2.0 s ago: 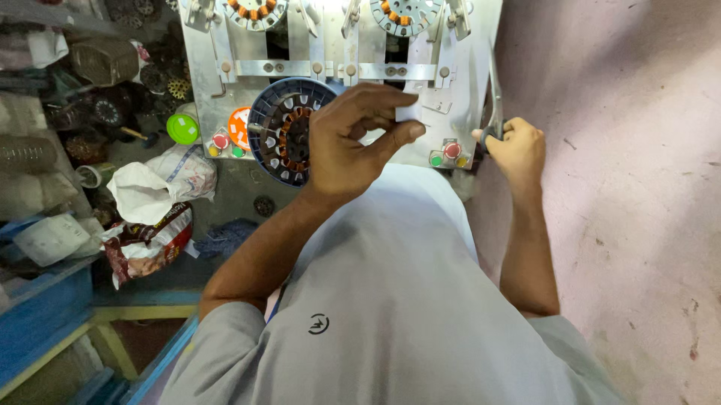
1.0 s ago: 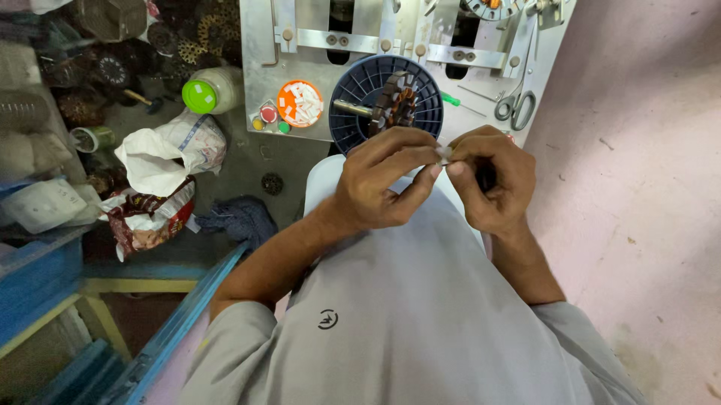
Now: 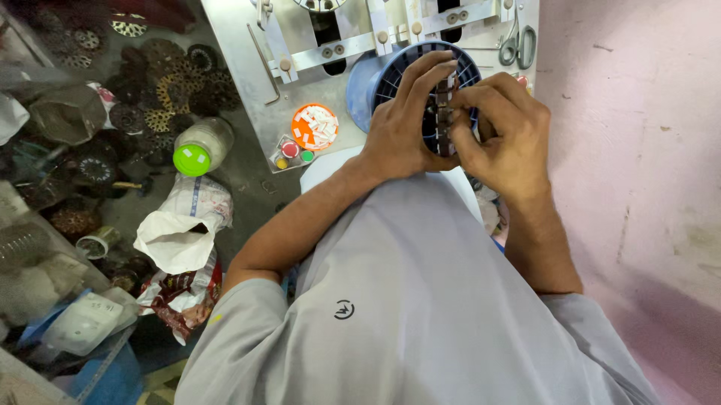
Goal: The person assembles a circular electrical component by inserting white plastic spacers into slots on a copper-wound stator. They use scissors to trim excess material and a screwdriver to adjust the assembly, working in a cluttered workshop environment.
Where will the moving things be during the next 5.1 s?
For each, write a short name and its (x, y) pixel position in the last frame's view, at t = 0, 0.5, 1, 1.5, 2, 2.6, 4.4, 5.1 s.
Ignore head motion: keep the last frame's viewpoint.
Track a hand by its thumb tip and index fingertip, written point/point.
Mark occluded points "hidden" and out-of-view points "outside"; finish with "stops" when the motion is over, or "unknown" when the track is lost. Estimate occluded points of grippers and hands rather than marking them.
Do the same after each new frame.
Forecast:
copper-wound stator with white inserts: (444, 110) (455, 109) (453, 110) (482, 121) (371, 138) (266, 163) hidden hidden
small white plastic spacer: (484, 120) (459, 115) hidden hidden hidden hidden hidden hidden
white plastic insulation strip: hidden hidden hidden hidden hidden (329, 181) (342, 91) (373, 142)
left hand: (463, 155)/(451, 63) (463, 162)/(455, 68) (458, 164)/(456, 72) (460, 133)/(478, 79) (393, 201)/(319, 123) (207, 196)/(251, 167) (369, 38)/(369, 32) (315, 61)/(319, 58)
right hand: (462, 110)/(461, 103) (471, 124)/(481, 101) (456, 120)/(465, 113) (488, 124)/(495, 120) (485, 111)/(470, 145) (324, 137)/(341, 165) (358, 76)/(352, 79) (388, 132)/(381, 135)

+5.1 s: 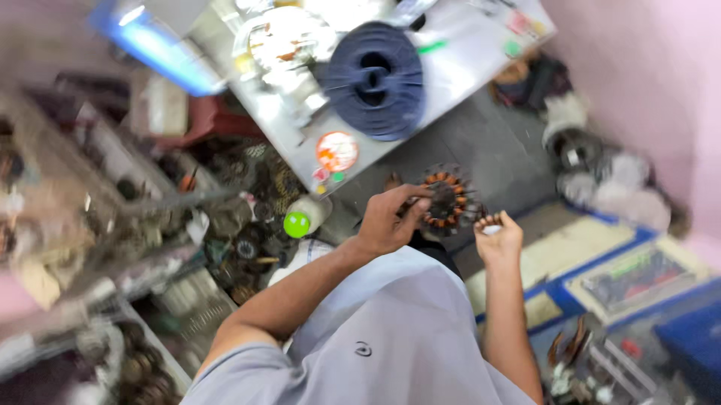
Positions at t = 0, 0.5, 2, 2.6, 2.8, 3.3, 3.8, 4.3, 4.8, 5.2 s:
dark copper-wound stator: (444, 199) (447, 207) (453, 174) (453, 174) (453, 174) (453, 174) (453, 174) (484, 159) (440, 174) (425, 160)
white plastic insulation strip: (491, 230) (436, 260) hidden (265, 232) (151, 162) hidden hidden hidden hidden hidden
blue plastic spool: (374, 81) (374, 81) (374, 81) (374, 81) (374, 81) (374, 81) (374, 81) (430, 119) (438, 109) (438, 109)
left hand: (423, 202)/(424, 195) (398, 150)/(411, 129) (445, 192)/(430, 182) (307, 319)/(284, 317) (302, 367)/(286, 367) (258, 308)/(254, 306) (468, 188)/(393, 148) (444, 155)/(422, 146) (363, 222)/(358, 223) (397, 190)/(372, 171)
right hand: (504, 211)/(499, 219) (436, 242)/(434, 250) (402, 252)/(391, 244) (240, 221)/(248, 224) (130, 148)/(136, 160) (240, 232)/(232, 214) outside (478, 110)/(473, 100) (466, 152)/(466, 97) (465, 152)/(462, 101)

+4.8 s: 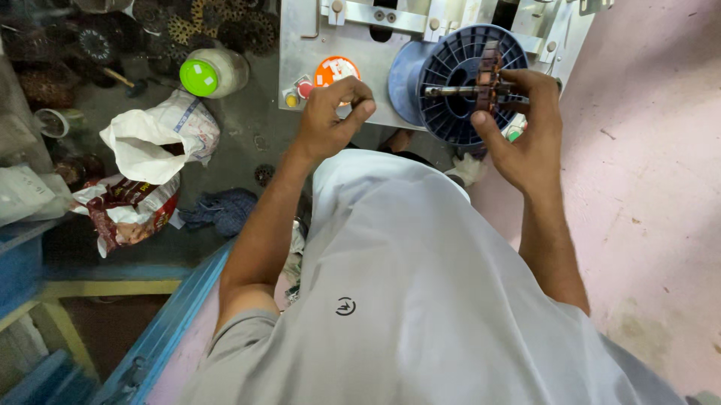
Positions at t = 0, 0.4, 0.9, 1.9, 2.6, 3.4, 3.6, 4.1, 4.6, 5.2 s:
dark copper-wound stator: (488, 88) (477, 84) (500, 82) (540, 94) (537, 94) (536, 96) (543, 96) (528, 96) (510, 94) (491, 83)
left hand: (371, 104)/(366, 102) (413, 103)/(414, 73) (417, 102)/(415, 78) (450, 105)/(454, 88) (466, 148)/(441, 127) (236, 203)/(240, 204) (235, 176)/(238, 179) (482, 109)/(490, 60) (475, 101)/(478, 89) (383, 104)/(382, 100)
right hand: (478, 114)/(511, 80) (474, 116)/(500, 85) (498, 112)/(514, 84) (543, 138)/(551, 102) (513, 144)/(539, 93) (508, 149)/(534, 98) (501, 148)/(533, 97) (493, 151)/(524, 108) (486, 148)/(527, 92) (458, 136)/(500, 83)

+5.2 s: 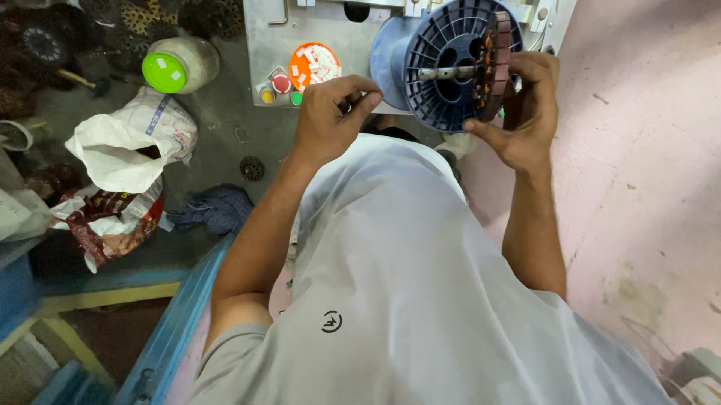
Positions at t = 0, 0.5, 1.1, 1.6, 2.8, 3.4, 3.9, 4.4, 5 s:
dark copper-wound stator: (493, 68) (497, 62) (501, 49) (470, 65) (515, 102) (514, 104) (513, 106) (511, 97) (515, 98)
left hand: (376, 95)/(375, 91) (300, 123)/(299, 114) (461, 61)/(463, 55) (428, 64)/(431, 66) (510, 100)/(509, 93) unknown
right hand: (458, 125)/(503, 66) (450, 100)/(445, 70) (484, 94)/(488, 94) (546, 36)/(559, 34) (601, 69)/(616, 61) unknown

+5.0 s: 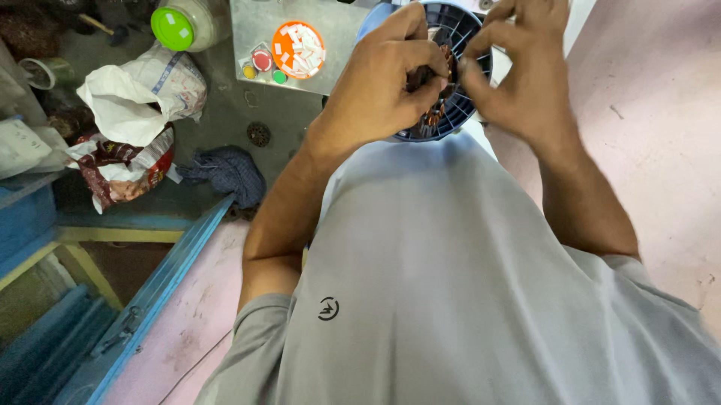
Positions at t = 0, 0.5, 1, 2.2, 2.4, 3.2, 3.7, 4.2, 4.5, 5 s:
dark copper-wound stator: (437, 85) (435, 88) (437, 85) (441, 92) (440, 98) (447, 103) (433, 82) (411, 69) (428, 68) (442, 74)
left hand: (443, 84)/(439, 72) (444, 83)/(440, 72) (446, 80)/(444, 71) (449, 86)/(447, 77) (440, 86)/(440, 79) (458, 86)/(467, 59) (386, 47)/(380, 50) (392, 88)/(386, 59) (397, 80)/(397, 59) (411, 102)/(418, 77)
right hand: (469, 73)/(474, 69) (467, 79)/(474, 71) (471, 87)/(475, 80) (475, 78)/(482, 73) (484, 97)/(490, 87) (476, 60)/(498, 57) (446, 67)/(465, 68) (386, 130)/(433, 63) (390, 125)/(441, 71) (402, 130)/(450, 76)

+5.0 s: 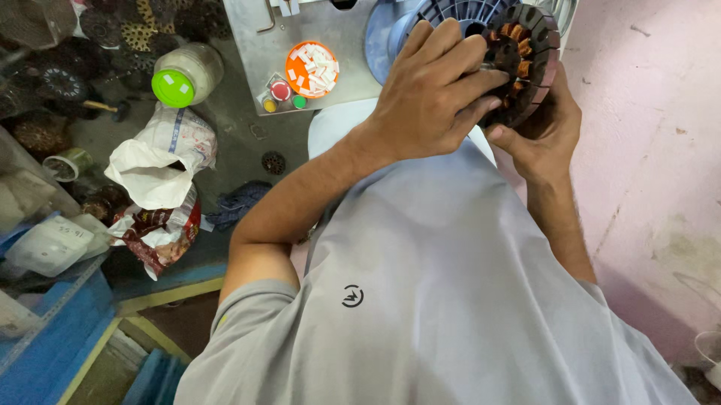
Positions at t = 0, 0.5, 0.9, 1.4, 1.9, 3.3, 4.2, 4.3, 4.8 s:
dark copper-wound stator: (522, 65) (515, 67) (512, 60) (499, 58) (493, 48) (487, 44) (550, 62) (536, 58) (505, 52)
left hand: (494, 102)/(500, 75) (474, 92)/(471, 72) (322, 112)/(315, 112) (299, 158)/(293, 151) (413, 79)/(413, 73) (439, 77)/(434, 72) (589, 118)/(563, 98) (573, 110)/(561, 72) (531, 102)/(535, 84)
right hand: (489, 132)/(518, 60) (489, 130)/(523, 69) (478, 114)/(521, 62) (462, 119)/(491, 77) (431, 133)/(419, 131) (499, 99)/(508, 98) (572, 52)/(572, 51) (587, 46)/(591, 39) (615, 51)/(639, 39)

